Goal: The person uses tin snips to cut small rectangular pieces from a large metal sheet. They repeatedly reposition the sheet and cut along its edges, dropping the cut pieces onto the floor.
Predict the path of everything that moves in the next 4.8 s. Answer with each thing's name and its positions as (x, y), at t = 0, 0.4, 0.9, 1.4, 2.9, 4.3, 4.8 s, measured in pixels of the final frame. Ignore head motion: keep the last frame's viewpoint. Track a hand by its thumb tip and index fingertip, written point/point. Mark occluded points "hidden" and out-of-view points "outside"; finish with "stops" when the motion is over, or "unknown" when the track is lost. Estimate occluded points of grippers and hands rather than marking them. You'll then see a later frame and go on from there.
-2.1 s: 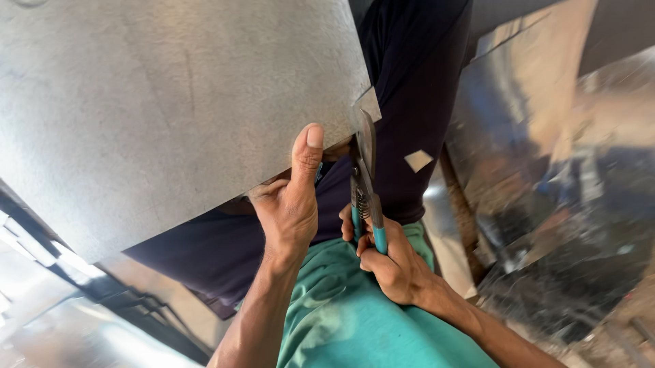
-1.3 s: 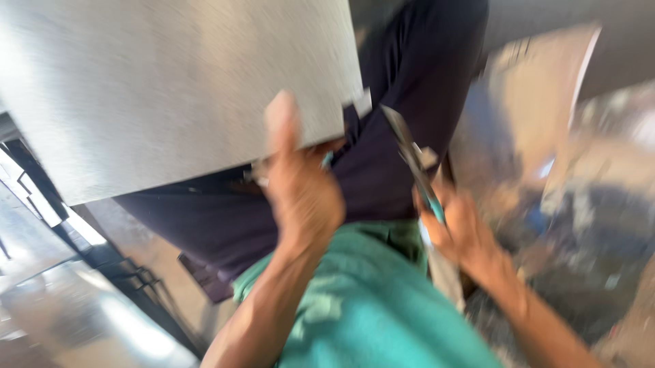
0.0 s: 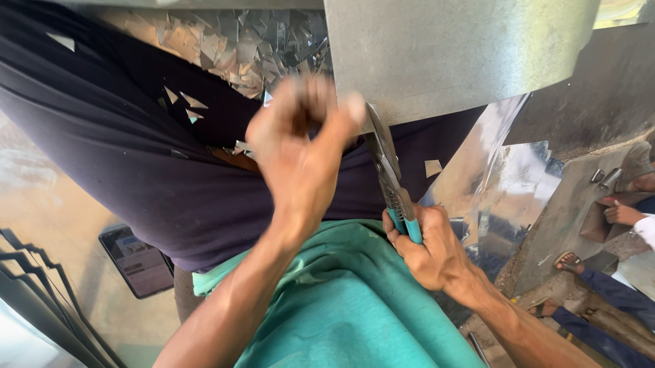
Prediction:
tin snips with teal handles: (391, 176) (419, 194) (410, 159) (411, 141) (388, 139) (348, 163) (338, 177)
grey metal sheet with printed letters: (455, 51) (358, 14) outside outside hidden hidden hidden
left hand: (362, 80)/(343, 96) (364, 82)/(355, 130) (434, 98)/(432, 95) (425, 80)/(421, 71) outside outside unknown
right hand: (396, 231)/(390, 232) (428, 254)/(406, 223) (384, 220)/(373, 183) (395, 197)/(387, 178) (403, 185)/(400, 178) (371, 217)/(356, 215) (364, 223)/(350, 219)

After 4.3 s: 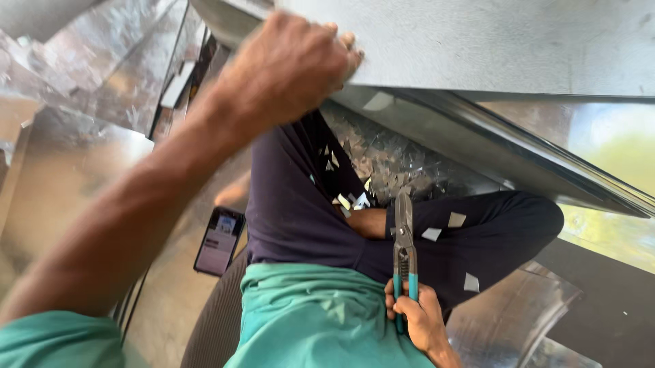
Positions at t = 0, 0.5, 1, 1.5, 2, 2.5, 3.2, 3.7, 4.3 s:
tin snips with teal handles: (404, 256) (393, 259) (423, 261) (375, 241) (380, 233) (430, 278) (438, 277) (462, 283) (416, 286)
plain grey metal sheet: (491, 43) (622, 35) (448, 83) (410, 100) (408, 114) (388, 127) (416, 138) (413, 127) (515, 195)
left hand: (332, 81)/(337, 53) (369, 81)/(369, 40) (309, 141)/(308, 131) (323, 174)/(328, 169) (330, 176)/(332, 171) (387, 165)/(375, 190) (456, 226)/(456, 227) (487, 222)/(469, 212) (399, 196)/(402, 192)
right hand: (399, 306)/(387, 299) (392, 305)/(381, 298) (410, 294)/(401, 287) (375, 305)/(357, 272) (384, 278)/(377, 267) (428, 316)/(416, 289) (409, 316)/(407, 298) (457, 317)/(463, 317) (401, 337)/(391, 315)

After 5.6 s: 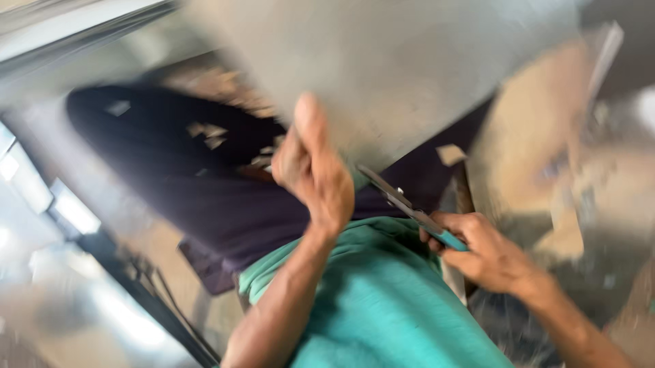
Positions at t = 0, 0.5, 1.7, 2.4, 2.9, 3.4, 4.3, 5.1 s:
tin snips with teal handles: (409, 210) (434, 179) (425, 192) (325, 185) (273, 192) (297, 167) (381, 161) (409, 169)
plain grey metal sheet: (389, 61) (305, 69) outside hidden hidden hidden hidden hidden
grey metal sheet with rust stains: hidden hidden hidden (91, 26) (105, 75) (115, 88) (206, 56) (186, 59)
left hand: (312, 95)/(327, 120) (434, 121)/(436, 115) (500, 122)/(482, 20) (137, 213)/(138, 199) (147, 206)/(145, 196) outside/(74, 163) (346, 117)/(348, 107) (389, 81)/(373, 80)
right hand: (444, 250)/(427, 240) (422, 245)/(406, 215) (432, 226)/(429, 216) (363, 246)/(342, 228) (300, 249)/(285, 225) (343, 212)/(343, 209) (375, 225)/(367, 192) (404, 199)/(404, 197)

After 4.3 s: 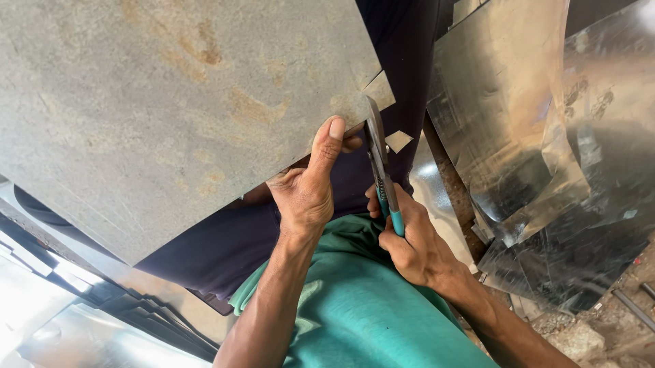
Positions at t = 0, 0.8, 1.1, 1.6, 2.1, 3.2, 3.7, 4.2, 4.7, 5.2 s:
tin snips with teal handles: (382, 169) (412, 168) (460, 156) (388, 185) (373, 194) (403, 173) (403, 151) (444, 174) (401, 137) (383, 149)
grey metal sheet with rust stains: (179, 102) (157, 114) (218, 89) (322, 51) (344, 75) (219, 116) (204, 108) (79, 109) outside hidden
left hand: (335, 135)/(337, 122) (373, 98)/(357, 94) (413, 130)/(399, 116) (254, 188)/(261, 177) (291, 180)/(289, 174) (358, 123)/(368, 117) (364, 122)/(370, 115) (396, 128)/(378, 113) (87, 356)/(110, 307) outside
right hand: (385, 237)/(372, 202) (412, 201)/(411, 198) (444, 205)/(437, 195) (415, 244)/(397, 229) (400, 257)/(377, 231) (399, 248)/(380, 218) (401, 220)/(399, 215) (435, 184)/(428, 175) (428, 179)/(414, 175) (418, 189)/(407, 187)

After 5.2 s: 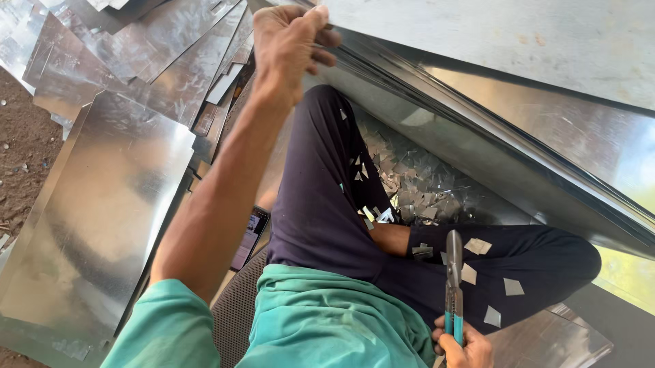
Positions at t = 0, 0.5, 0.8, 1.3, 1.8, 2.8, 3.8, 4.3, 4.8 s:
tin snips with teal handles: (453, 289) (438, 257) (441, 256) (461, 271) (473, 308) (482, 309) (424, 279) (423, 285) (464, 325)
grey metal sheet with dark scuffs: (512, 41) (465, 116) (458, 123) (467, 140) (494, 171) (502, 158) (548, 203) (551, 204) (500, 172)
left hand: outside/(340, 10) (389, 192)/(392, 189) (388, 189)/(392, 186) (414, 171)/(411, 178) (511, 258)/(505, 251) (514, 249)/(500, 233) (444, 209)/(442, 203) (480, 175)/(462, 192) (485, 254)/(480, 258)
right hand: (447, 336)/(438, 326) (438, 318)/(413, 277) (453, 309)/(435, 280) (491, 332)/(470, 313) (435, 342)/(437, 310) (472, 345)/(483, 350) (410, 328)/(403, 293) (415, 324)/(408, 322) (426, 357)/(422, 328)

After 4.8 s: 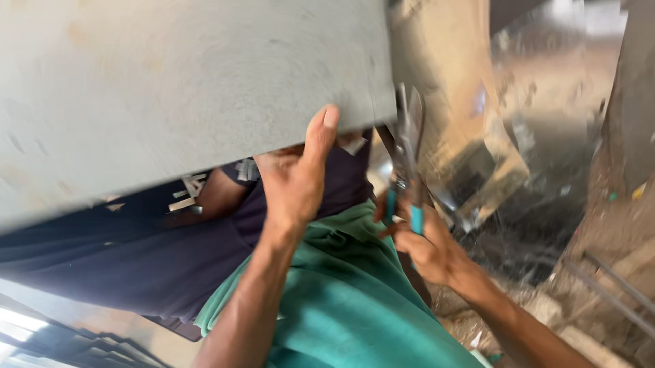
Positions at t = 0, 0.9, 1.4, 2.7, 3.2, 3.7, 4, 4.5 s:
tin snips with teal handles: (404, 169) (377, 140) (419, 137) (263, 222) (231, 246) (256, 215) (368, 181) (347, 167)
grey metal sheet with dark scuffs: (184, 87) (154, 105) (70, 118) hidden hidden hidden hidden hidden
grey metal sheet with yellowish stains: hidden hidden hidden outside outside outside (94, 164) (117, 171)
left hand: (329, 127)/(335, 128) (339, 100)/(347, 95) (347, 95)/(312, 78) outside/(37, 345) (72, 367)/(73, 345) (61, 329)/(85, 316) (266, 166)/(261, 153) (296, 144)/(289, 133)
right hand: (404, 239)/(382, 214) (383, 199)/(386, 199) (419, 190)/(411, 185) (323, 265)/(311, 252) (282, 296)/(262, 262) (312, 235)/(299, 224) (382, 253)/(352, 216) (367, 242)/(351, 220)

